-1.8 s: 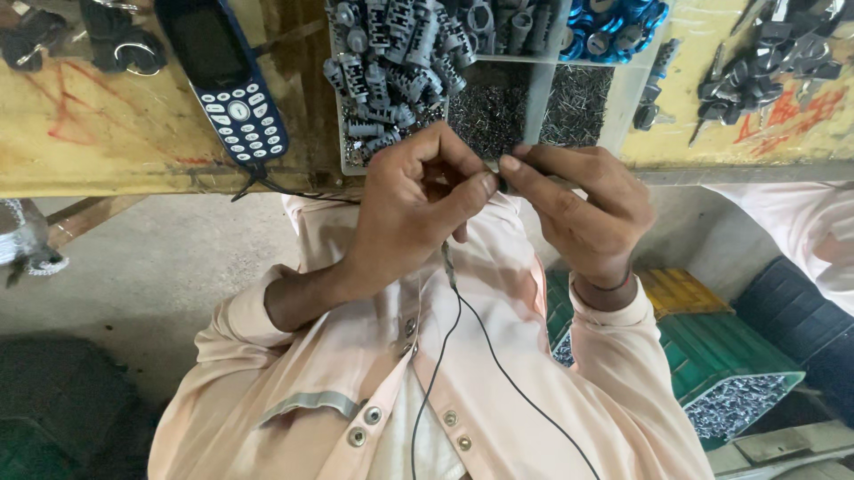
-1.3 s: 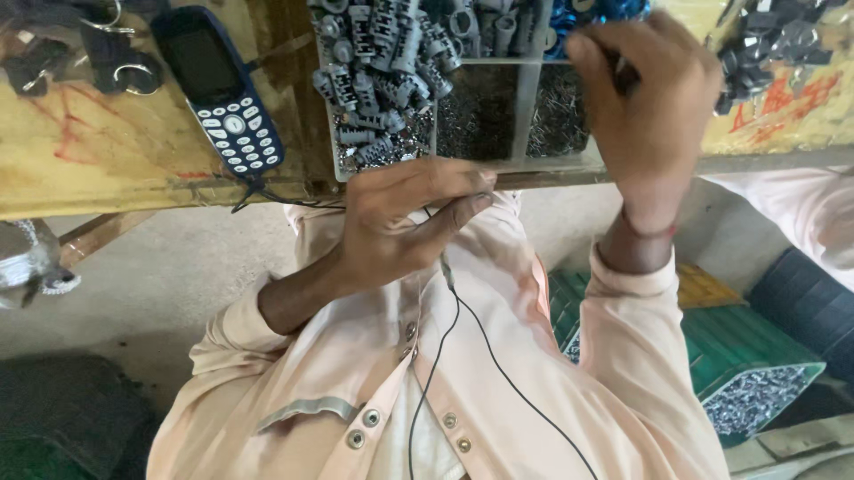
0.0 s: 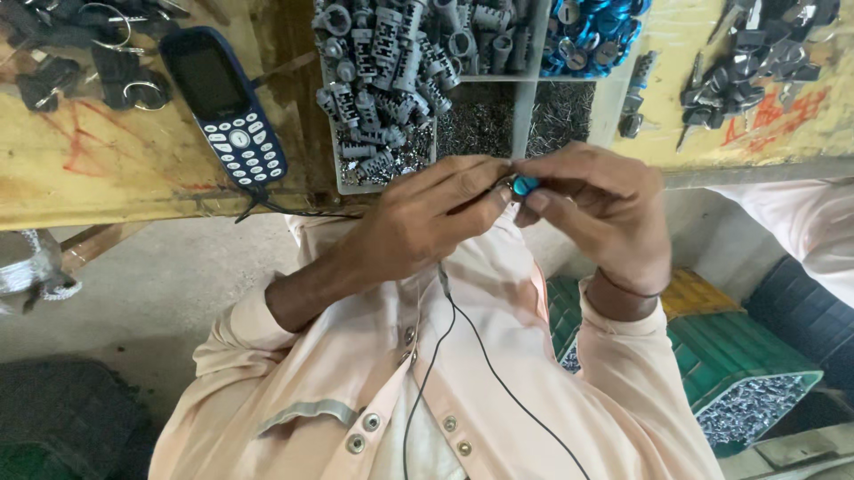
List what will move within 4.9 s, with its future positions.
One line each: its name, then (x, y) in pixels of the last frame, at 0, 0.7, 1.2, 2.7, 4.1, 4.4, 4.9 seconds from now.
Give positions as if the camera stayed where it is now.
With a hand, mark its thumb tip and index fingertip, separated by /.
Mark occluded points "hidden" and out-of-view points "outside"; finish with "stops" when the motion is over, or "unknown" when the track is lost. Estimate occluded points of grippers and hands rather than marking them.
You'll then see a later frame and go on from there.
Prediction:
grey lock cylinder: (504, 184) (487, 199) (485, 204) hidden hidden hidden hidden
blue lock cap: (524, 184) (496, 196) (500, 204) hidden hidden hidden hidden
left hand: (485, 212)/(493, 196) (492, 214)/(490, 201) (496, 213)/(503, 182) (406, 185)/(403, 169) (421, 177)/(416, 164) (469, 184)/(475, 167) (471, 188)/(482, 168)
right hand: (542, 185)/(536, 153) (513, 195)/(523, 176) (631, 147)/(662, 115) (503, 162)/(517, 128) (502, 149)/(502, 148) (501, 174)/(495, 176) (499, 176)/(493, 170)

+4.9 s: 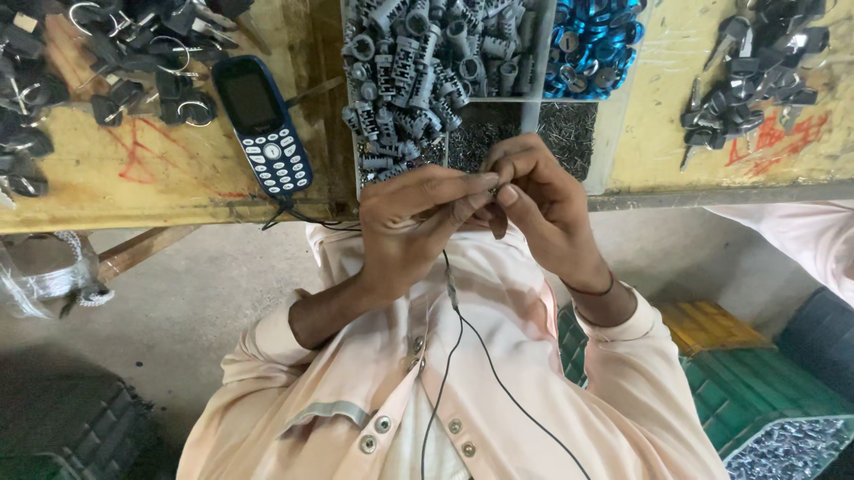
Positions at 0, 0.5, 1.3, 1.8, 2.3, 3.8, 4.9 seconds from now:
left hand: (480, 200)/(491, 180) (486, 187)/(486, 181) (494, 182)/(496, 172) (482, 189)/(492, 181) (488, 196)/(495, 187) (471, 203)/(474, 201) (479, 196)/(470, 194)
right hand: (507, 191)/(501, 185) (517, 176)/(513, 164) (557, 160)/(561, 152) (506, 194)/(513, 183) (509, 196)/(514, 184) (513, 157)/(512, 130) (510, 184)/(507, 157)

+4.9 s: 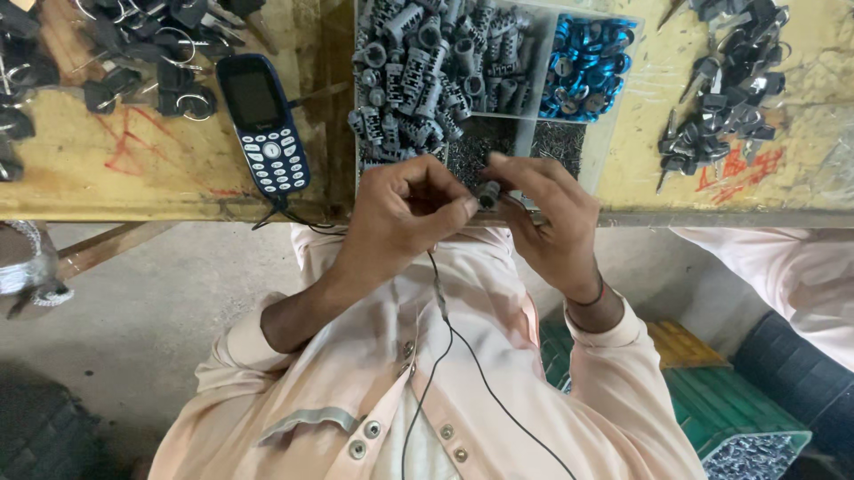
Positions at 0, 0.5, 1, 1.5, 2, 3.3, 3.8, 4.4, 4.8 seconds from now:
grey lock cylinder: (488, 195) (483, 206) (483, 204) (482, 203) (479, 223) (485, 205) (493, 217) (488, 217) (484, 217)
blue lock cap: hidden hidden hidden hidden hidden hidden (618, 116) (545, 174) (495, 213)
left hand: (470, 206)/(460, 204) (473, 217)/(461, 216) (479, 216)/(481, 191) (475, 230)/(474, 219) (458, 242)/(476, 226) (470, 222)/(481, 210) (478, 227)/(485, 221) (476, 235)/(475, 227) (470, 232)/(463, 230)
right hand: (498, 197)/(498, 170) (496, 205)/(492, 193) (473, 221)/(494, 190) (497, 216)/(498, 198) (493, 230)/(490, 205) (572, 106)/(575, 101) (607, 118)/(610, 109) (511, 218)/(499, 198) (505, 217)/(497, 192)

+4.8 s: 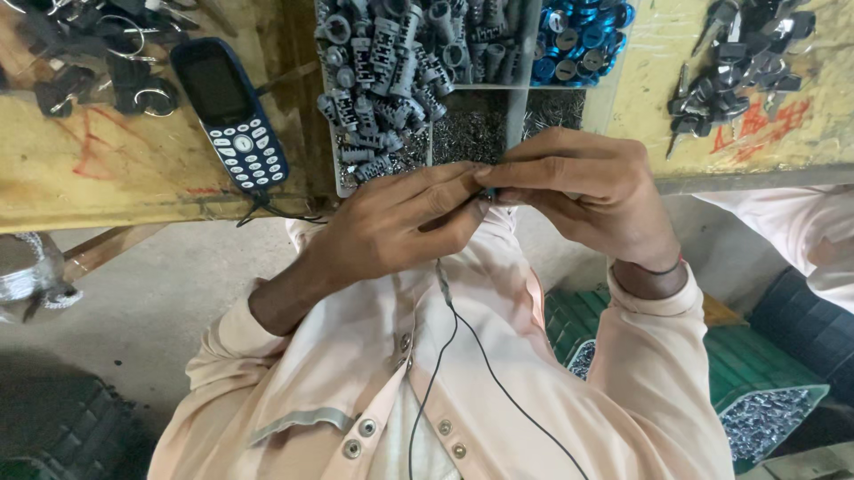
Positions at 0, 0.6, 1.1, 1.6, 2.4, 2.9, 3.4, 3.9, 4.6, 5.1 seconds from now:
grey lock cylinder: (483, 196) (488, 194) (489, 186) (484, 193) (476, 205) (477, 192) (489, 198) (635, 88) stops
blue lock cap: (491, 195) (534, 163) (503, 187) (499, 194) (491, 205) (491, 194) hidden hidden (641, 102) (641, 102)
pair of black keys on a ring: hidden hidden hidden hidden hidden (749, 109) (529, 196) (643, 111) (647, 128) (647, 128)
left hand: (466, 215)/(459, 215) (470, 214)/(466, 209) (475, 206)/(470, 203) (469, 214)/(485, 174) (486, 209)/(492, 182) (488, 202)/(498, 172) (473, 209)/(490, 178) (407, 182)/(406, 156) (421, 186)/(418, 158) (474, 187)/(487, 170)
right hand: (503, 197)/(491, 172) (536, 175)/(534, 142) (521, 193)/(510, 174) (474, 202)/(490, 169) (699, 95)/(699, 90) (751, 104)/(727, 105) (551, 195)/(539, 180) (640, 130)/(660, 87) (496, 149)/(494, 139) (503, 186)/(501, 181)

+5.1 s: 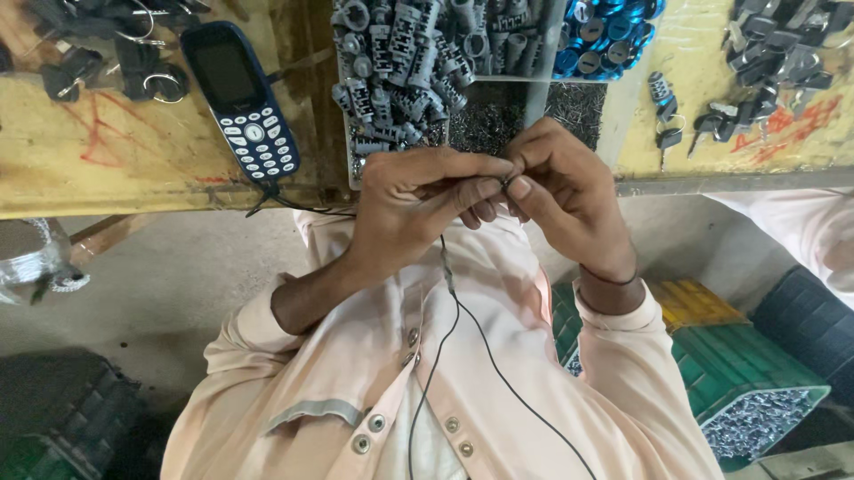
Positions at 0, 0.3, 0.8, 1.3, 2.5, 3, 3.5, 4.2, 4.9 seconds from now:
small metal lock part: (506, 180) (503, 197) (494, 169) (490, 171) (504, 179) (501, 174) (500, 202) (473, 228) (484, 217)
left hand: (488, 183)/(503, 167) (480, 190)/(496, 182) (479, 170)/(488, 152) (483, 178)/(487, 164) (494, 184)/(494, 172) (490, 175)/(497, 164) (487, 201)/(493, 191) (464, 223)/(466, 211) (473, 218)/(480, 200)
right hand: (517, 182)/(515, 177) (509, 187)/(517, 176) (504, 174)/(508, 159) (541, 155)/(552, 141) (548, 150)/(557, 139) (509, 177)/(522, 173) (514, 206)/(513, 203) (485, 226)/(482, 222) (499, 216)/(499, 211)

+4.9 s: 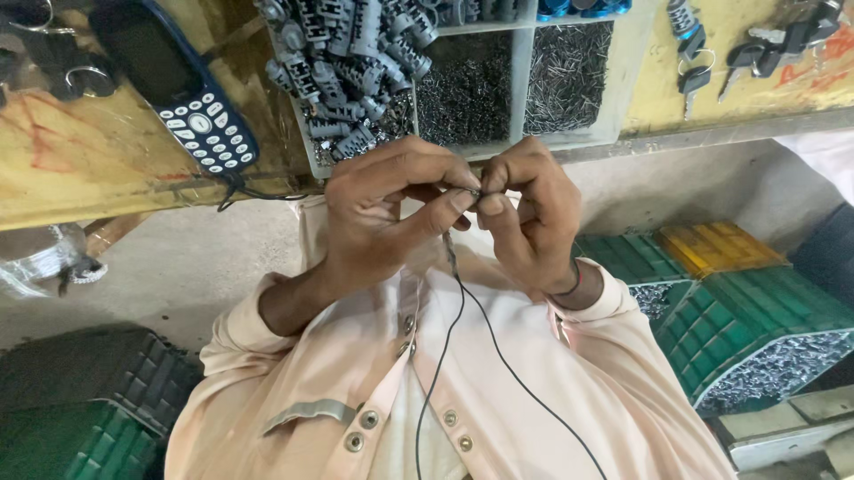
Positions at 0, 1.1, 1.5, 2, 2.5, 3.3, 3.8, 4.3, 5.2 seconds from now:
small metal lock part: (476, 193) (459, 185) (465, 186) (470, 188) (464, 188) (472, 183) (481, 180) (484, 181) (490, 157)
left hand: (462, 197)/(469, 177) (446, 181)/(451, 180) (454, 187)/(459, 181) (454, 190)/(464, 179) (451, 186)/(458, 176) (461, 186)/(468, 176) (469, 181)/(471, 173) (473, 183)/(478, 173) (484, 163)/(471, 160)
right hand: (495, 190)/(495, 183) (556, 125)/(558, 111) (568, 126)/(565, 100) (616, 101)/(621, 88) (606, 87)/(634, 66) (602, 95)/(605, 79) unknown

